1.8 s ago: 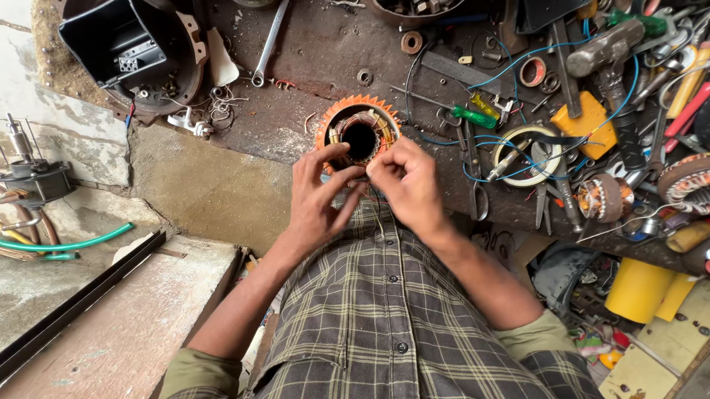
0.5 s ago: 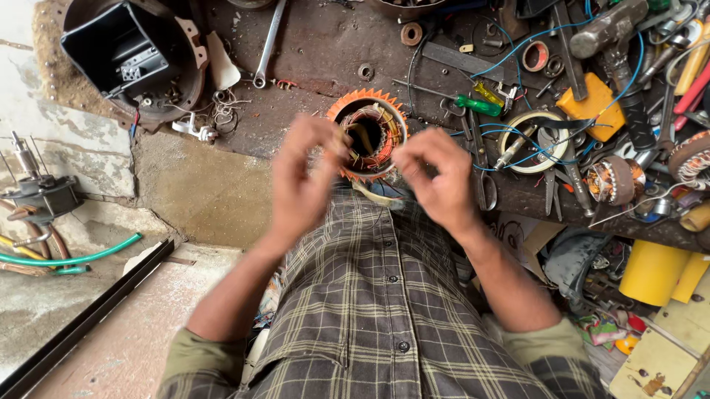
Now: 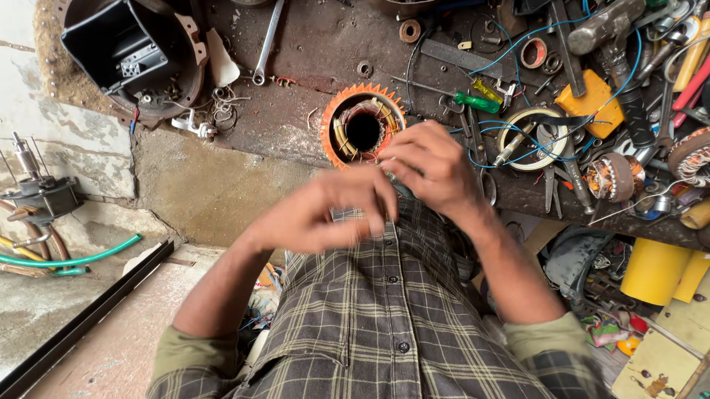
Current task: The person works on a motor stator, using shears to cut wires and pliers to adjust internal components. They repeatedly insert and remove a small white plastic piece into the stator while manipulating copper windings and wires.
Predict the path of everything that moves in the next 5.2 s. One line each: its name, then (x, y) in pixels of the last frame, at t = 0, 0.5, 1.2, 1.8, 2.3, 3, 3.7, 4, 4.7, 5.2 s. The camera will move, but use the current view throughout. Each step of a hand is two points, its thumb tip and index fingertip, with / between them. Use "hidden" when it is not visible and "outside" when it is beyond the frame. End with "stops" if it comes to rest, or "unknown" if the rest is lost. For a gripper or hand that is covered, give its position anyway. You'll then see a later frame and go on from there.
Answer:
left hand: (369, 233)/(367, 233) (365, 175)/(358, 173) (372, 172)/(368, 164) (363, 167)/(364, 161) (368, 158)/(359, 170) (393, 198)/(380, 190) (339, 157)/(346, 150) (364, 175)/(362, 163) (357, 175)/(372, 162) (354, 171)/(367, 157)
right hand: (381, 167)/(386, 154) (371, 170)/(377, 160) (372, 181)/(385, 165) (371, 171)/(378, 170) (381, 168)/(383, 159) (373, 169)/(383, 138) (347, 176)/(360, 170) (368, 198)/(398, 194) (374, 187)/(385, 184) (374, 186)/(378, 182)

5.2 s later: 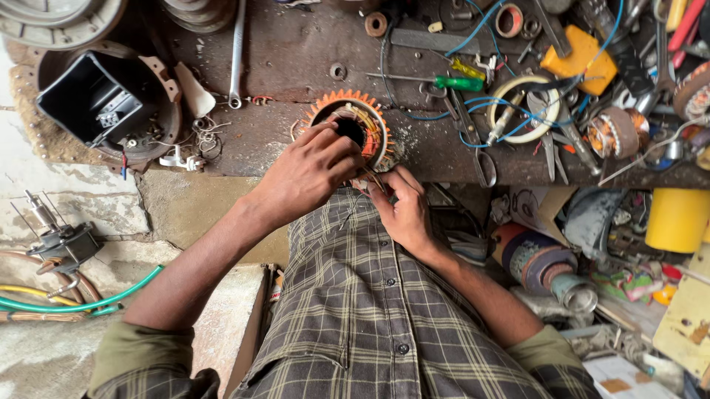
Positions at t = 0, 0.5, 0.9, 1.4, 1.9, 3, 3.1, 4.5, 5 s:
orange finned motor stator with copper windings: (348, 132) (347, 128) (352, 132) (345, 131) (351, 136) (348, 139) (350, 138) (353, 140) (348, 150)
left hand: (346, 178)/(357, 161) (352, 171)/(358, 161) (364, 174)/(364, 158) (359, 169)/(357, 161) (353, 174)/(363, 166) (361, 188)/(349, 177) (345, 196)/(344, 174) (332, 138)/(322, 116) (341, 129)/(342, 117)
right hand: (372, 186)/(375, 182) (371, 185)/(379, 177) (374, 186)/(373, 180) (367, 186)/(368, 177) (372, 188)/(375, 182) (387, 194)/(390, 183) (384, 195)/(390, 184) (382, 195)/(375, 185) (426, 176)/(424, 167)

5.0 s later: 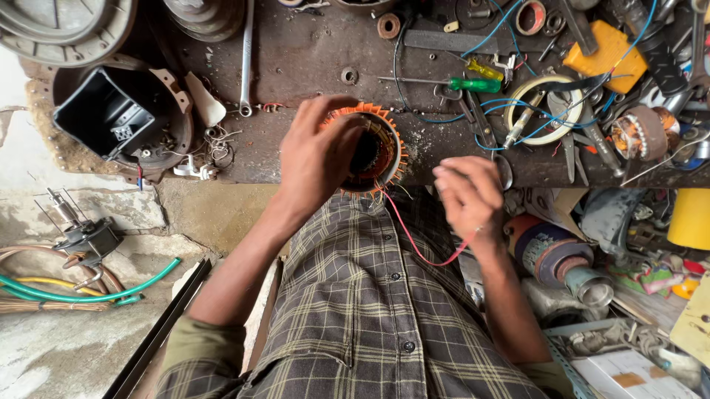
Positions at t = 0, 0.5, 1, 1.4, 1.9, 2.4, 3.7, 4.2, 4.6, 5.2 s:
orange finned motor stator with copper windings: (362, 150) (373, 145) (369, 142) (362, 135) (352, 134) (352, 134) (352, 134) (352, 134) (352, 134) (326, 150)
large metal shears: (487, 135) (487, 135) (487, 135) (487, 135) (487, 135) (565, 124) outside outside (651, 135) (414, 165)
left hand: (358, 133)/(359, 121) (378, 180)/(364, 159) (409, 182)/(328, 140) (409, 178)/(363, 145) (444, 172)/(439, 165) (543, 199)/(537, 151) (640, 118)/(611, 84) (684, 126)/(685, 110) (589, 176)/(604, 131) (318, 176)/(355, 89)
right hand: (443, 180)/(441, 171) (496, 156)/(507, 143) (498, 163)/(517, 143) (501, 163)/(529, 135) (493, 174)/(514, 137) (597, 151)/(633, 108) outside (660, 194)/(657, 154) (601, 197)/(564, 146) (407, 226)/(425, 191)

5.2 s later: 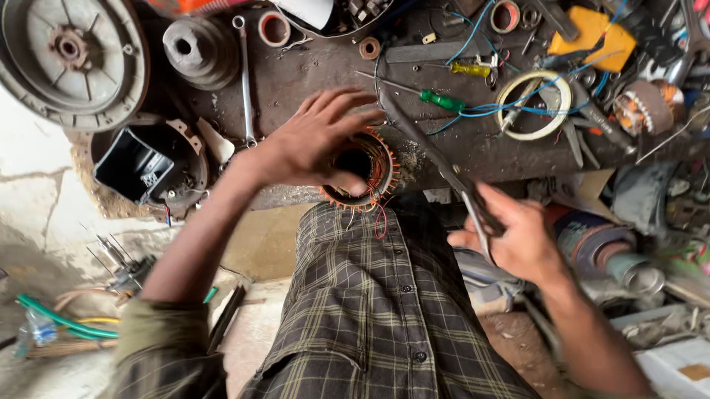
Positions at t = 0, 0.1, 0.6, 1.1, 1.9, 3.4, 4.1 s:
orange finned motor stator with copper windings: (358, 168) (352, 159) (348, 160) (370, 148) (371, 154) stops
large metal shears: (453, 175) (458, 172) (454, 184) (451, 137) (450, 125) (441, 125) (433, 131)
left hand: (360, 195)/(386, 112) (321, 210)/(357, 108) (356, 202)/(310, 127) (375, 136)/(338, 77) (390, 135)/(355, 97) (380, 126)/(345, 97) (381, 126)/(347, 98)
right hand: (450, 233)/(464, 197) (460, 240)/(483, 179) (464, 253)/(486, 187) (481, 206)/(491, 135) (482, 189)/(495, 127) (473, 201)/(500, 135) (451, 194)/(487, 156)

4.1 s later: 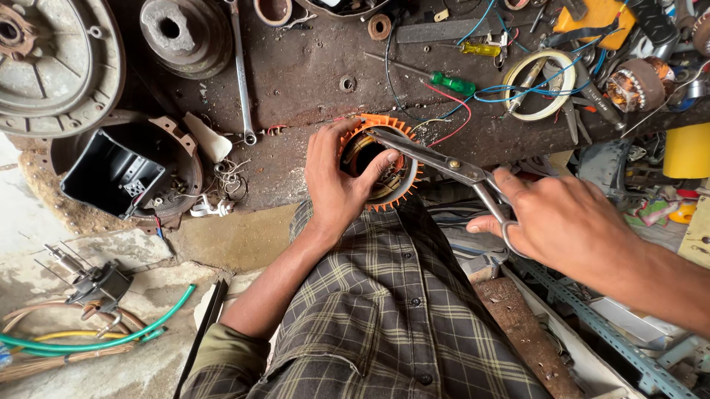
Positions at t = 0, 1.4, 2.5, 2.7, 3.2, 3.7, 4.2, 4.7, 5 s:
large metal shears: (454, 165) (452, 185) (445, 195) (445, 190) (460, 164) (461, 156) (461, 164) (449, 179) (448, 181)
left hand: (395, 155)/(356, 124) (394, 175)/(363, 122) (390, 170)/(362, 119) (389, 166)/(363, 120) (392, 170)/(363, 122) stops
right hand: (471, 228)/(506, 184) (467, 226)/(489, 178) (456, 229)/(479, 190) (462, 228)/(482, 185) (489, 200)/(496, 149) (522, 161)/(500, 130) (514, 176)/(500, 140) (474, 212)/(492, 169) (462, 229)/(485, 180)

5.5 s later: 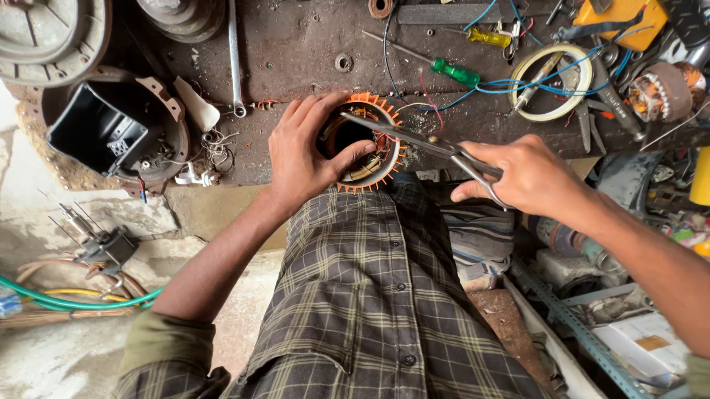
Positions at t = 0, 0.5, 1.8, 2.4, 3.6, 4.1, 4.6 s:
orange finned motor stator with copper windings: (359, 143) (362, 149) (366, 148) (366, 146) (362, 145) (364, 148) (362, 158)
large metal shears: (434, 143) (490, 160) (445, 169) (448, 160) (450, 144) (430, 129) (484, 133)
left hand: (375, 151)/(346, 96) (362, 131)/(347, 103) (384, 152)/(351, 104) (387, 149)/(349, 103) (387, 153)/(347, 103) (386, 156)/(345, 105) (359, 143)/(350, 114)
right hand: (461, 203)/(468, 147) (477, 213)/(499, 162) (460, 205)/(481, 162) (467, 219)/(490, 162) (481, 175)/(491, 123) (469, 188)/(464, 132) (485, 191)/(496, 137)

